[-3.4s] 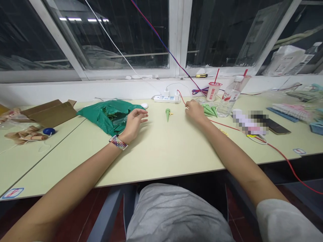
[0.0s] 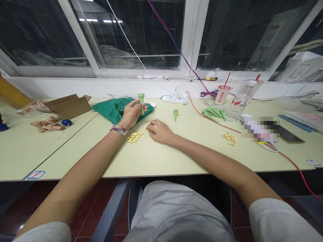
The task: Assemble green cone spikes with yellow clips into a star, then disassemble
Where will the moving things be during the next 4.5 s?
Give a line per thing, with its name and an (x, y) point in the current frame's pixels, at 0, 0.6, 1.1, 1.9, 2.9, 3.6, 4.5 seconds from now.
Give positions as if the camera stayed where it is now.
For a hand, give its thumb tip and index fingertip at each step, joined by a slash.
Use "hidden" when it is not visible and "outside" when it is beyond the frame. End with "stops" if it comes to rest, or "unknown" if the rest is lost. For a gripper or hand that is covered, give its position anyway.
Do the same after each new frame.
green cone spike: (142, 101) (156, 110) (163, 114) (165, 118) (166, 114) (165, 113) (162, 113)
small yellow clip: (146, 130) (167, 127) (169, 113) (168, 115) (169, 117) (167, 117) (166, 115)
left hand: (147, 104)/(141, 102) (159, 114)/(157, 113) (166, 119)/(163, 118) (168, 123)/(164, 123) (172, 121)/(164, 121) (171, 120)/(166, 119) (168, 118)/(165, 117)
right hand: (150, 130)/(147, 132) (171, 127)/(167, 129) (171, 115)/(169, 115) (170, 117)/(167, 119) (168, 116)/(170, 115) (167, 116)/(169, 116) (200, 125)/(197, 123)

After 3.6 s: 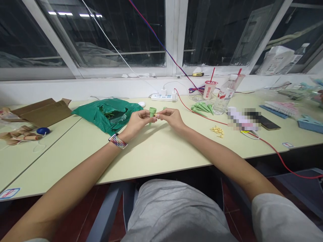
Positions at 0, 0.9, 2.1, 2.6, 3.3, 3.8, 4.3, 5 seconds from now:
green cone spike: (152, 113) (149, 113) (150, 114) (152, 116) (153, 117) (154, 118) (155, 119) (155, 121)
small yellow clip: hidden hidden (164, 113) (160, 116) (160, 118) stops
left hand: (159, 119)/(155, 118) (156, 118)/(153, 116) (157, 117)/(152, 119) (159, 118)/(156, 119) (161, 121)/(159, 120) (160, 121)/(160, 120) (161, 121)/(161, 122) (162, 122)/(163, 122)
right hand: (155, 116)/(157, 115) (189, 121)/(186, 120) (168, 115)/(165, 115) (162, 117)/(161, 118) (162, 119)/(162, 122) (161, 120)/(160, 120) (160, 119)/(161, 117) (161, 115)/(164, 123)

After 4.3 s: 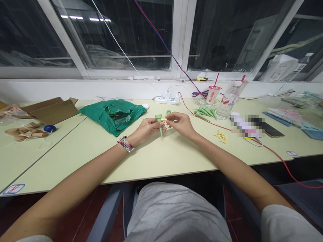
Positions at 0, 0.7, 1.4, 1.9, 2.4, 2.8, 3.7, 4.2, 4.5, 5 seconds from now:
green cone spike: (159, 122) (161, 124) (165, 125) (167, 121) (166, 122) (166, 123) (169, 121) (177, 118) stops
right hand: (165, 121)/(166, 120) (166, 117)/(168, 126) (167, 120)/(171, 128) (166, 116)/(170, 127) (166, 119)/(170, 127) (166, 122)/(167, 126) (170, 119)/(170, 121) (181, 116)/(180, 118) stops

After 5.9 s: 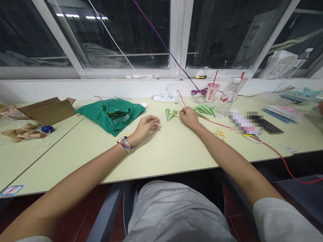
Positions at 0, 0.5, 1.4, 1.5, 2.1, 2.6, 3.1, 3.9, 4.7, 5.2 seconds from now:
green cone spike: hidden (197, 110) (158, 117) (154, 116) (124, 111) (150, 115) (153, 120) (155, 120) stops
small yellow clip: hidden hidden hidden hidden (140, 135) (160, 114) (158, 118) stops
left hand: (159, 120)/(159, 122) (159, 120)/(158, 121) (158, 115)/(155, 116) (151, 110)/(149, 113) (118, 100)/(127, 103) (149, 111)/(152, 109) (156, 116)/(158, 113) (157, 117)/(157, 115) (158, 120)/(156, 116) (158, 119)/(155, 116)
right hand: (181, 111)/(181, 114) (198, 114)/(199, 111) (157, 121)/(160, 119) (154, 121)/(157, 120) (144, 135)/(141, 137) (164, 117)/(160, 117) (161, 119)/(158, 118) (160, 118)/(158, 119) (155, 120)/(160, 120) (155, 121)/(160, 120)

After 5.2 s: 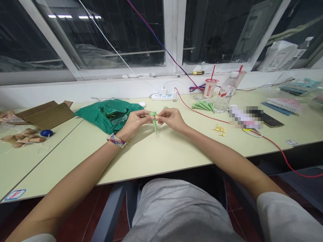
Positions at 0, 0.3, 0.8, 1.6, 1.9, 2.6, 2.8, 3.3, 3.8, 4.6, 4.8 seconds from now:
small yellow clip: hidden hidden hidden (214, 128) (193, 119) (163, 117) (163, 121) stops
left hand: (155, 118)/(153, 115) (156, 118)/(153, 115) (157, 116)/(155, 112) (160, 120)/(154, 114) (161, 119)/(155, 114) (160, 120)/(154, 115) (161, 122)/(156, 117) (160, 121)/(156, 118) (161, 124)/(158, 121) (162, 121)/(157, 116) (162, 121)/(157, 116)
right hand: (152, 120)/(158, 119) (153, 120)/(158, 118) (153, 118)/(158, 117) (218, 130)/(216, 130) (193, 121)/(192, 119) (163, 119)/(163, 119) (161, 121)/(163, 120) (163, 122)/(164, 122) (163, 122)/(163, 124) (161, 117)/(164, 124) (159, 123)/(163, 123)

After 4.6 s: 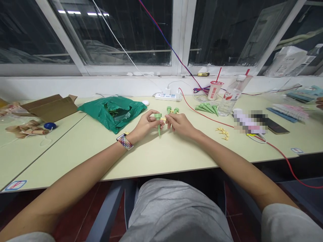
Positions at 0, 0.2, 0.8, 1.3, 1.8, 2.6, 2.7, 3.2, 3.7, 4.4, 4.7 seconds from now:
green cone spike: (158, 122) (158, 121) (159, 122) (158, 122) (158, 123) (160, 119) (161, 119) (163, 124) (175, 119) stops
small yellow clip: (163, 119) (162, 119) (162, 120) hidden hidden (164, 122) (164, 123) (166, 124) (178, 115) stops
small yellow clip: (165, 120) (165, 120) (164, 122) hidden hidden (165, 123) (166, 123) (168, 125) (180, 117) stops
left hand: (166, 121)/(160, 115) (165, 120)/(160, 116) (164, 123)/(162, 117) (165, 124)/(162, 116) (165, 124)/(163, 117) (165, 124)/(164, 116) (165, 124)/(165, 115) (163, 121)/(163, 115) (158, 120)/(158, 118) stops
right hand: (165, 116)/(167, 124) (162, 122)/(166, 122) (164, 119)/(168, 127) (162, 118)/(167, 127) (164, 120)/(166, 124) (164, 120)/(166, 124) (164, 120)/(167, 125) (169, 127)/(170, 127) (182, 121)/(184, 122) (181, 119)/(185, 120) (181, 119)/(185, 120)

